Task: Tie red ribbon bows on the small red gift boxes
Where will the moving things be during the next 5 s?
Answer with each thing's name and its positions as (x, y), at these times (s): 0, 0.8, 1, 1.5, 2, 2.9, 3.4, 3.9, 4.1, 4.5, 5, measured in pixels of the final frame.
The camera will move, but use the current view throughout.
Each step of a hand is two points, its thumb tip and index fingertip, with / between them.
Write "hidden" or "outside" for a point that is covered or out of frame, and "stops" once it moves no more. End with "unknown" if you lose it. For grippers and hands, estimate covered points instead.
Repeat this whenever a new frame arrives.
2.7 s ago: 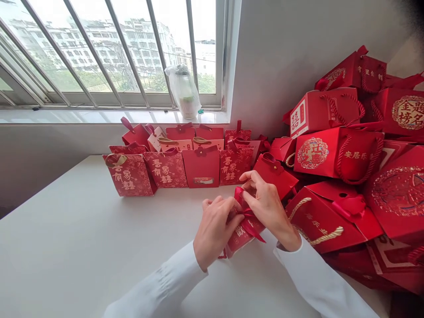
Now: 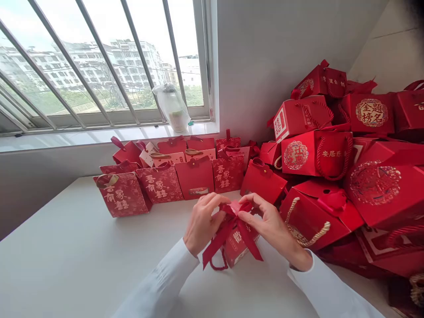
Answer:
left hand: (218, 210)/(230, 207) (214, 214)/(229, 207) (219, 212)/(231, 208) (242, 216)/(242, 217) (243, 216)/(243, 221) (237, 222)/(230, 227) (230, 220)/(222, 236) (224, 219)/(220, 237) (225, 217)/(219, 235) (234, 225)/(226, 235) (228, 218)/(221, 232)
right hand: (239, 211)/(240, 208) (245, 205)/(251, 202) (247, 204)/(251, 201) (246, 204)/(249, 206) (246, 211)/(246, 213) (245, 203)/(260, 219) (246, 204)/(265, 219) (245, 212)/(252, 223) (246, 209)/(252, 223) (246, 209)/(254, 222) (246, 210)/(262, 222)

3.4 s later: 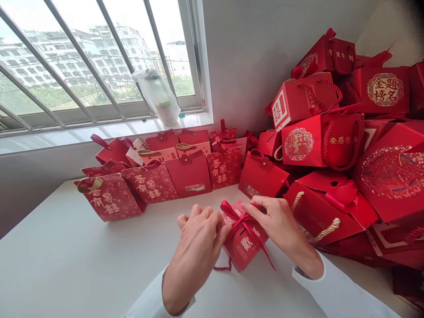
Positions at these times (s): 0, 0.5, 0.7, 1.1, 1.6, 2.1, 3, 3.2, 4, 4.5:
left hand: (227, 220)/(219, 238) (221, 219)/(217, 240) (222, 216)/(216, 238) (232, 226)/(224, 237) (225, 217)/(218, 233) (224, 222)/(230, 234) (239, 223)/(242, 226) (241, 224)/(244, 218) (228, 208)/(240, 201) (228, 202)/(231, 206)
right hand: (244, 202)/(266, 217) (243, 210)/(252, 221) (245, 207)/(252, 221) (245, 207)/(253, 220) (244, 208)/(262, 219) (245, 209)/(263, 220) (246, 211)/(259, 227) (247, 212)/(260, 227) (244, 223)/(251, 234) (246, 215)/(253, 229)

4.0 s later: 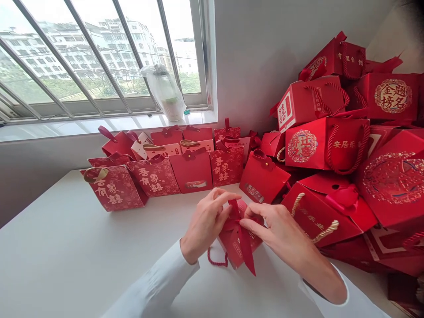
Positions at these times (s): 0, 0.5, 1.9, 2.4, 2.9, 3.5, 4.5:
small red gift box with ribbon bow: (239, 236) (240, 235) (237, 251) (237, 252) (237, 253) (243, 253) (244, 253)
left hand: (228, 204)/(240, 198) (228, 198)/(231, 203) (214, 233)/(230, 232) (215, 228)/(229, 233) (217, 221)/(228, 232) (243, 234)/(239, 237) (246, 224)/(244, 233)
right hand: (243, 219)/(249, 230) (245, 212)/(252, 227) (240, 233)/(237, 224) (237, 240)/(234, 234) (236, 235)/(234, 233) (250, 220)/(251, 235) (254, 222)/(253, 231)

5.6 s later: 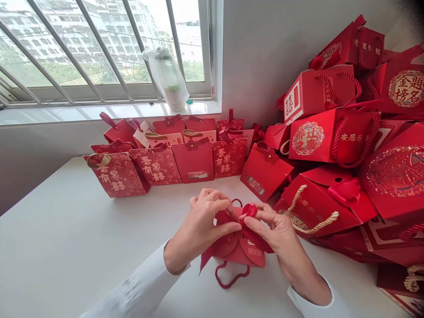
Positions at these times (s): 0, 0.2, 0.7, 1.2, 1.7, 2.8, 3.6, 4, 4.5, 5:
left hand: (243, 225)/(237, 224) (243, 229)/(237, 226) (223, 218)/(228, 215) (219, 202)/(226, 207) (226, 198)/(224, 211) (225, 200)/(215, 214) (218, 204)/(214, 217) (222, 203)/(217, 217) (227, 208)/(236, 205) (225, 205)/(239, 199)
right hand: (245, 217)/(240, 216) (247, 217)/(242, 217) (245, 219)/(241, 218) (242, 220)/(245, 226) (243, 221)/(247, 228) (250, 218)/(241, 220) (254, 220)/(251, 228) stops

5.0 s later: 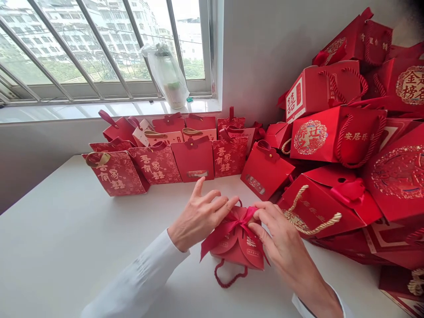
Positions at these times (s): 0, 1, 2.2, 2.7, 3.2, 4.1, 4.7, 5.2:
left hand: (224, 204)/(239, 198) (239, 230)/(241, 237) (218, 216)/(224, 210) (216, 206)/(229, 205) (222, 205)/(232, 206) (246, 227)/(243, 229) (245, 227)/(243, 232) (212, 225)/(222, 238)
right hand: (256, 220)/(251, 229) (248, 215)/(247, 219) (261, 220)/(259, 223) (257, 245)/(257, 227) (255, 255)/(259, 241) (259, 218)/(250, 217) (266, 217)/(257, 219) (264, 216)/(256, 217)

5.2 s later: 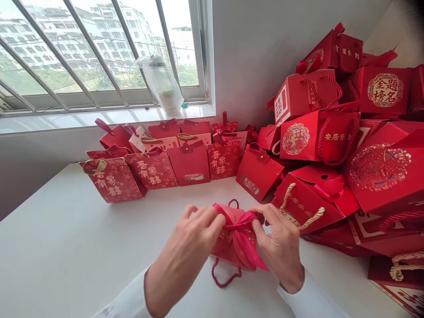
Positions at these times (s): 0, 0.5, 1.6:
small red gift box with ribbon bow: (235, 238) (234, 238) (235, 262)
left hand: (207, 226)/(217, 238) (206, 250)/(218, 253) (235, 276)/(255, 199)
right hand: (257, 215)/(249, 216) (256, 216)/(249, 213) (276, 278)/(271, 232)

